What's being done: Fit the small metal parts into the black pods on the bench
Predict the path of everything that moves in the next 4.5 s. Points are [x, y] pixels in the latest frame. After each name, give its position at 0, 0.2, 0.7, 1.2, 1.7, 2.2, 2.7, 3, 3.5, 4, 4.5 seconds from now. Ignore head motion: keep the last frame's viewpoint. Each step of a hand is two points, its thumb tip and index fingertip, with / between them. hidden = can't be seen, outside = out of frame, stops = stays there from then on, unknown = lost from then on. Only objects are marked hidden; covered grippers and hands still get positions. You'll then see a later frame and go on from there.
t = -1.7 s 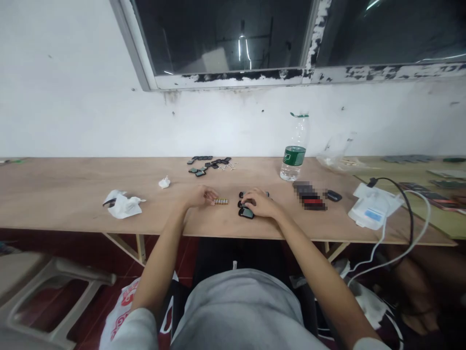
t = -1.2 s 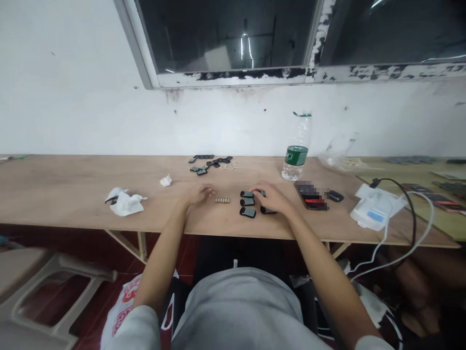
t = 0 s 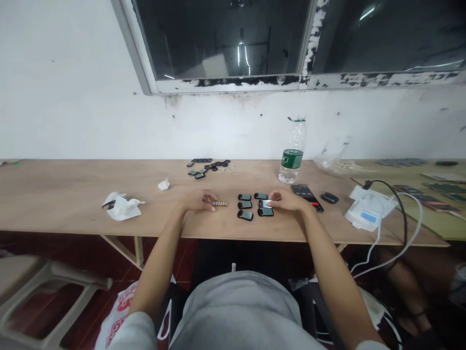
black pod with grey-green face: [264, 203] [264, 203] [268, 197] [252, 190] [244, 189] [243, 189] [243, 189] [244, 188] [252, 188] [253, 190] [247, 191]
small metal part: [215, 203] [215, 203] [215, 203] [215, 203] [215, 203] [215, 203] [215, 203] [215, 203] [215, 203] [226, 198] [241, 191]
left hand: [215, 210]/[216, 200] [215, 210]/[216, 200] [218, 201]/[217, 195] [249, 202]/[257, 192] [246, 195]/[249, 185] [245, 193]/[248, 185] [244, 194]/[247, 185] [244, 193]/[244, 183] [218, 209]/[221, 198] unknown
right hand: [267, 205]/[270, 203] [267, 205]/[270, 201] [266, 197]/[266, 194] [249, 195]/[249, 192] [248, 196]/[246, 184] [247, 193]/[244, 184] [244, 188]/[243, 184] [246, 188]/[246, 185] [254, 188]/[256, 188] [253, 189]/[254, 188] [248, 189]/[248, 189]

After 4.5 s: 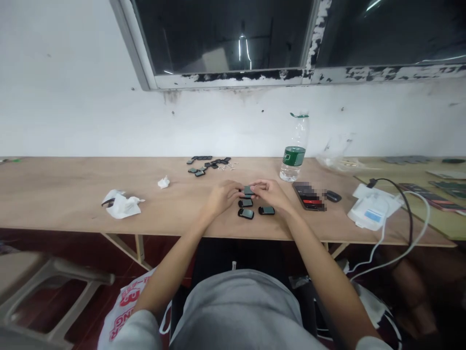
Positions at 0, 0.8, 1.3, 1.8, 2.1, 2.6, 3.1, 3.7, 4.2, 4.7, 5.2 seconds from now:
black pod with grey-green face: [248, 190] [246, 194] [270, 199] [264, 201] [264, 201] [264, 201] [264, 201] [264, 201] [264, 201] [264, 201] hidden
black pod with grey-green face: [267, 210] [267, 210] [267, 210] [267, 210] [266, 210] [262, 212] [254, 190] [248, 192] [261, 197] [264, 210] hidden
small metal part: [241, 190] [241, 194] [265, 200] [262, 200] [262, 200] hidden hidden hidden hidden hidden hidden
small metal part: [218, 201] [218, 201] [218, 201] [218, 201] [217, 201] [216, 199] [245, 191] [243, 191] [256, 197] [260, 210] hidden
left hand: [244, 193]/[245, 190] [246, 199]/[240, 191] [227, 201]/[224, 194] [218, 206]/[219, 198] [217, 205]/[218, 200] [216, 202]/[215, 200] [249, 198]/[250, 193] [247, 195]/[241, 189] [243, 205]/[242, 197] [245, 219]/[250, 214] [224, 202]/[224, 200]
right hand: [249, 187]/[248, 187] [247, 195]/[246, 191] [269, 198]/[272, 196] [271, 203]/[272, 202] [274, 214]/[273, 210] [268, 218]/[267, 209] [255, 190]/[255, 187] [249, 191]/[250, 189] [262, 197]/[263, 195] [267, 209]/[269, 208] [248, 212]/[248, 213]

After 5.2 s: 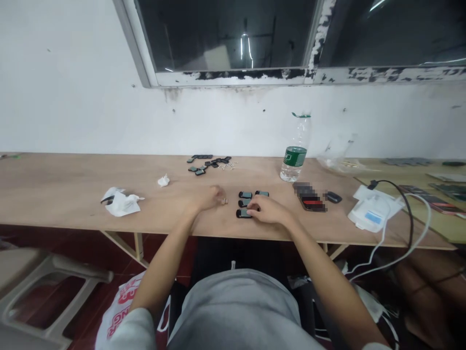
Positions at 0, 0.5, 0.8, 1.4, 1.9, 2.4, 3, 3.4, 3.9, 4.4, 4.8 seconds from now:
black pod with grey-green face: [244, 213] [242, 215] [240, 201] [241, 201] [241, 201] [242, 201] [243, 196] [243, 195] [245, 202] [247, 213] [245, 214]
small metal part: [220, 201] [220, 201] [220, 201] [216, 201] [214, 201] [216, 200] [237, 194] [238, 194] [239, 202] [240, 209] [241, 215]
left hand: [224, 202]/[224, 199] [217, 204]/[218, 201] [217, 200]/[217, 201] [214, 209]/[214, 207] [207, 207]/[213, 207] [212, 206]/[216, 205] [238, 197]/[239, 194] [240, 198]/[240, 197] [243, 210]/[244, 201] [244, 218]/[245, 213] [222, 203]/[222, 198]
right hand: [248, 211]/[249, 213] [246, 217]/[247, 212] [242, 204]/[243, 199] [244, 202]/[244, 198] [243, 202]/[244, 198] [244, 202]/[245, 198] [244, 195]/[246, 193] [245, 194]/[246, 192] [247, 199]/[247, 200] [253, 197]/[247, 198] [251, 204]/[245, 202]

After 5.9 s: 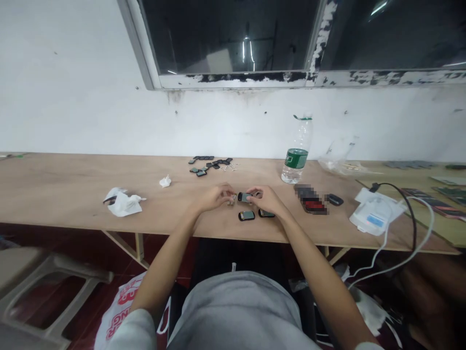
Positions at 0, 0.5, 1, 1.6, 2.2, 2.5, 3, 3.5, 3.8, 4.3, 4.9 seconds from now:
black pod with grey-green face: hidden hidden hidden [261, 195] [271, 196] [273, 196] [262, 187] [248, 191] [248, 190] [247, 194] [266, 193]
small metal part: [234, 194] [240, 194] [240, 198] [241, 201] stops
small metal part: [229, 203] hidden hidden hidden hidden hidden hidden [243, 189] [243, 189] [243, 193] [262, 193]
left hand: [234, 199]/[236, 196] [239, 195]/[241, 196] [242, 204]/[243, 195] [243, 206]/[249, 202] [229, 201]/[230, 197] [233, 205]/[234, 202] [234, 202]/[233, 202] [241, 192]/[243, 190] [241, 190]/[245, 190] [246, 198]/[240, 192] [229, 204]/[228, 198]
right hand: [247, 198]/[246, 194] [246, 194]/[246, 191] [247, 198]/[245, 196] [262, 195]/[254, 193] [275, 198]/[273, 197] [276, 199]/[274, 193] [264, 189]/[262, 185] [250, 191]/[250, 188] [250, 190]/[249, 187] [250, 193]/[248, 189] [271, 195]/[268, 196]

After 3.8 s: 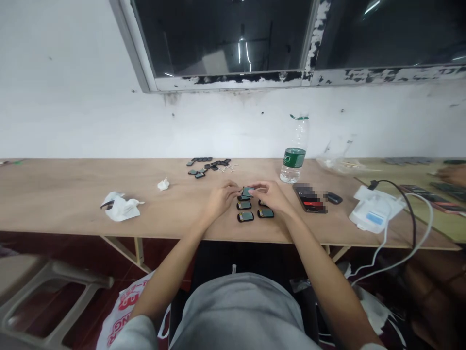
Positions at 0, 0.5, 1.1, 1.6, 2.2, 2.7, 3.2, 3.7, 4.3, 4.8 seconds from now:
black pod with grey-green face: [247, 192] [245, 195] [265, 193] [261, 198] hidden hidden hidden hidden hidden [261, 196]
small metal part: [241, 191] [241, 195] [261, 193] [257, 197] hidden hidden hidden hidden hidden hidden
small metal part: [230, 206] [230, 206] [230, 206] [225, 206] [225, 204] [228, 197] [232, 186] [230, 188] hidden hidden
left hand: [239, 192]/[243, 191] [245, 199]/[239, 193] [228, 206]/[227, 199] [228, 207]/[228, 202] [227, 207]/[228, 203] [231, 200]/[233, 197] [238, 190]/[240, 185] [238, 195]/[234, 188] [245, 205]/[246, 206] [246, 204]/[249, 200]
right hand: [248, 191]/[247, 188] [249, 194]/[247, 190] [270, 196]/[267, 197] [268, 200]/[260, 195] [250, 196]/[248, 196] [243, 195]/[245, 193] [243, 185]/[244, 185] [240, 188]/[240, 188] [245, 195]/[246, 197] [269, 198]/[261, 198]

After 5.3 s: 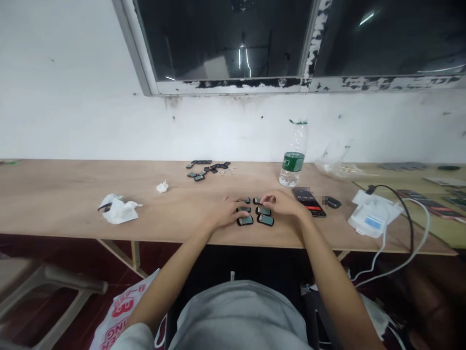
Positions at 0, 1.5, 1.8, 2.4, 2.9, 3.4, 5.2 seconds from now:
black pod with grey-green face: [265, 220] [266, 219] [263, 221] [264, 222] [257, 205] [255, 201] [263, 219]
left hand: [249, 214]/[252, 209] [249, 228]/[248, 220] [250, 226]/[248, 219] [248, 207]/[247, 210] [248, 207]/[253, 200] [242, 204]/[251, 199] [226, 199]/[228, 200]
right hand: [265, 203]/[260, 205] [270, 221]/[266, 219] [267, 226]/[262, 223] [269, 226]/[270, 218] [256, 205]/[254, 202] [255, 201]/[253, 198] unknown

